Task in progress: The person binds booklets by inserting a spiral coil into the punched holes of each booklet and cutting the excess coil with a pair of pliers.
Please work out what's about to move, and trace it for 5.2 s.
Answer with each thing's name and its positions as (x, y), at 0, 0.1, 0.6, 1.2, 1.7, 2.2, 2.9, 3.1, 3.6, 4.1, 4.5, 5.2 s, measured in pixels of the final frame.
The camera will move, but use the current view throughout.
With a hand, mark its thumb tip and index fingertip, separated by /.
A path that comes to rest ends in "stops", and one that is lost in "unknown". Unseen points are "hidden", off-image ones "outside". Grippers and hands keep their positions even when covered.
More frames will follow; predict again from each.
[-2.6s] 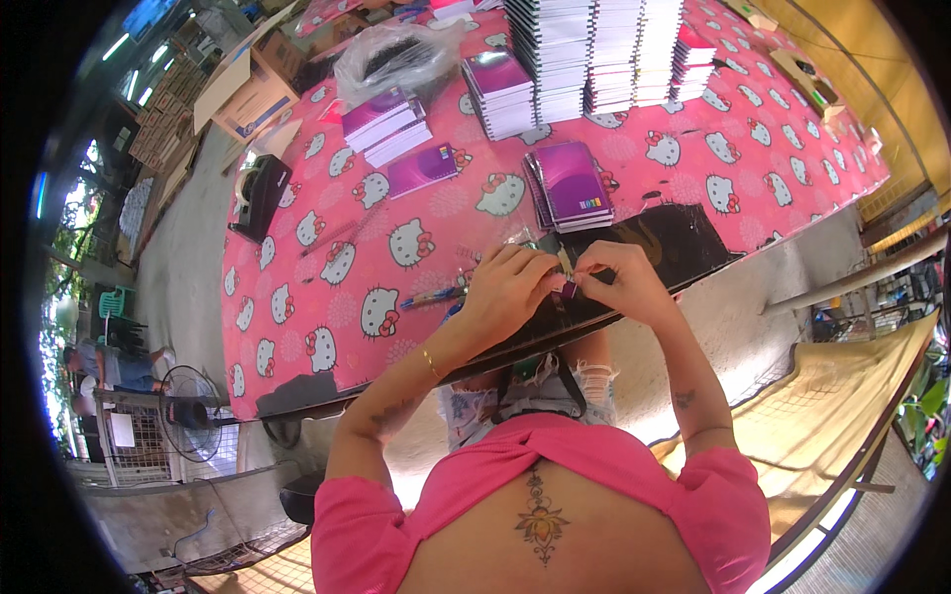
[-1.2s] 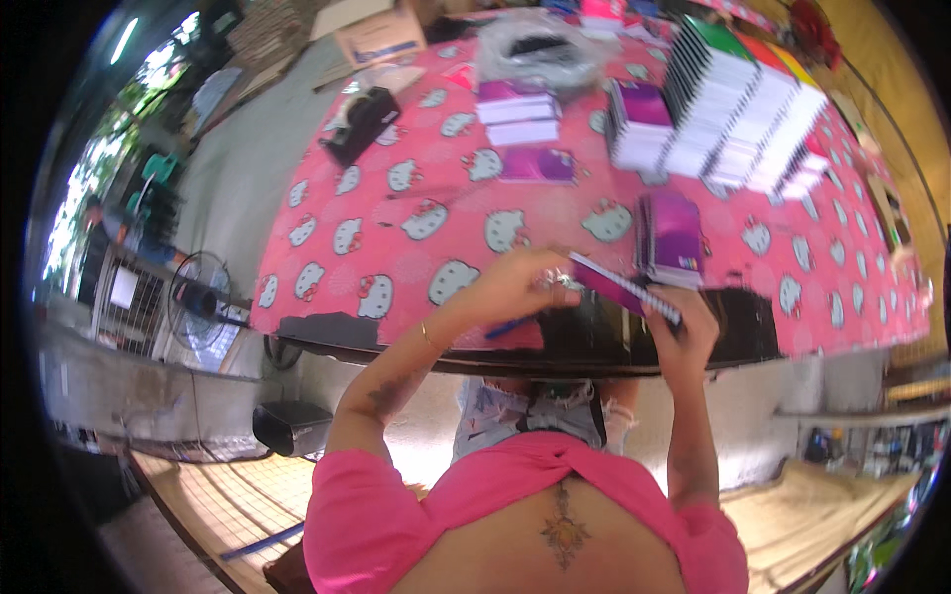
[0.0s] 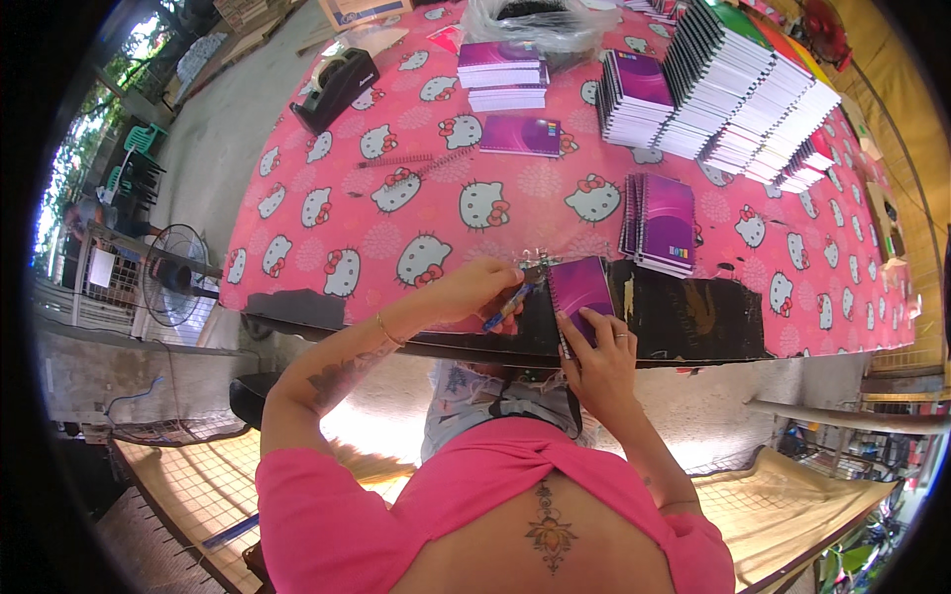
purple spiral booklet: (581, 298) (582, 299) (584, 299) (671, 217) stops
purple booklet: (520, 137) (520, 137) (520, 137) (520, 137) (520, 137) (576, 269) (584, 284) (590, 288) (584, 283) (586, 282) (581, 289) (582, 291)
blue-handled pliers: (510, 303) (510, 301) (525, 282) (448, 259) stops
thin spiral coil: (395, 160) (395, 160) (395, 160) (395, 160) (395, 160) (395, 160) (383, 159) (410, 179) (523, 265) (522, 261) (523, 263) (539, 248)
left hand: (521, 273)/(522, 294) (522, 273)/(521, 295) (525, 289)/(521, 273) (513, 200)/(518, 191) outside (580, 317)/(591, 254) (391, 147)/(390, 133) (481, 180)/(481, 174) (515, 256)/(521, 237) (525, 263)/(526, 250) (528, 261)/(529, 252) (557, 282)/(565, 251)
right hand: (569, 354)/(564, 317) (569, 355)/(564, 317) (569, 353)/(565, 316) (707, 250)/(709, 236) (714, 214)/(710, 202) (722, 253)/(728, 238) (595, 295)/(610, 275) (600, 299)/(627, 274) (590, 296)/(594, 278) (593, 294)/(595, 275) (592, 300)/(593, 280) (593, 299)/(592, 282)

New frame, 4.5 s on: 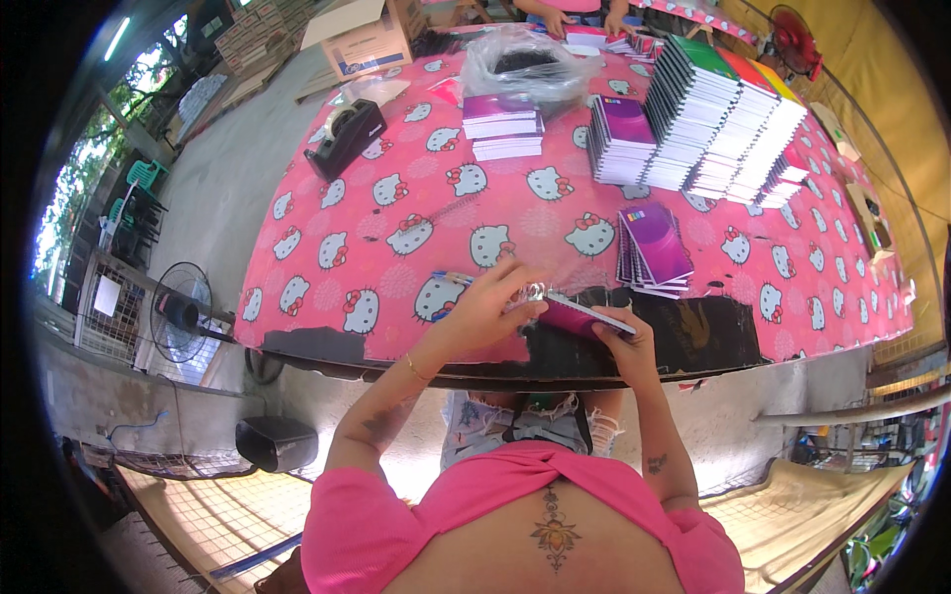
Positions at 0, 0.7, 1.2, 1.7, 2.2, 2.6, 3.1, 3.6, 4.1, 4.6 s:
purple booklet: (584, 316) (587, 318) (604, 320) (588, 321) (609, 318) (601, 337) (600, 322) (591, 318) (597, 320) (600, 322)
thin spiral coil: (532, 293) (546, 280) (549, 242) (550, 282) (569, 280) (564, 287) (558, 296) (553, 288) (572, 298) (598, 314)
left hand: (535, 294)/(535, 285) (561, 310)/(567, 282) (579, 330)/(572, 273) (560, 304)/(560, 282) (592, 358)/(590, 294) (610, 332)/(599, 262) (606, 334)/(613, 285) (601, 356)/(602, 291) (605, 334)/(611, 302) (606, 335)/(606, 318)
right hand: (594, 326)/(594, 308) (595, 325)/(593, 309) (599, 322)/(600, 303) (593, 329)/(596, 309) (615, 319)/(618, 299) (603, 328)/(606, 306) (599, 326)/(599, 308) (590, 330)/(586, 306) (587, 336)/(587, 316) (626, 333)/(623, 323)

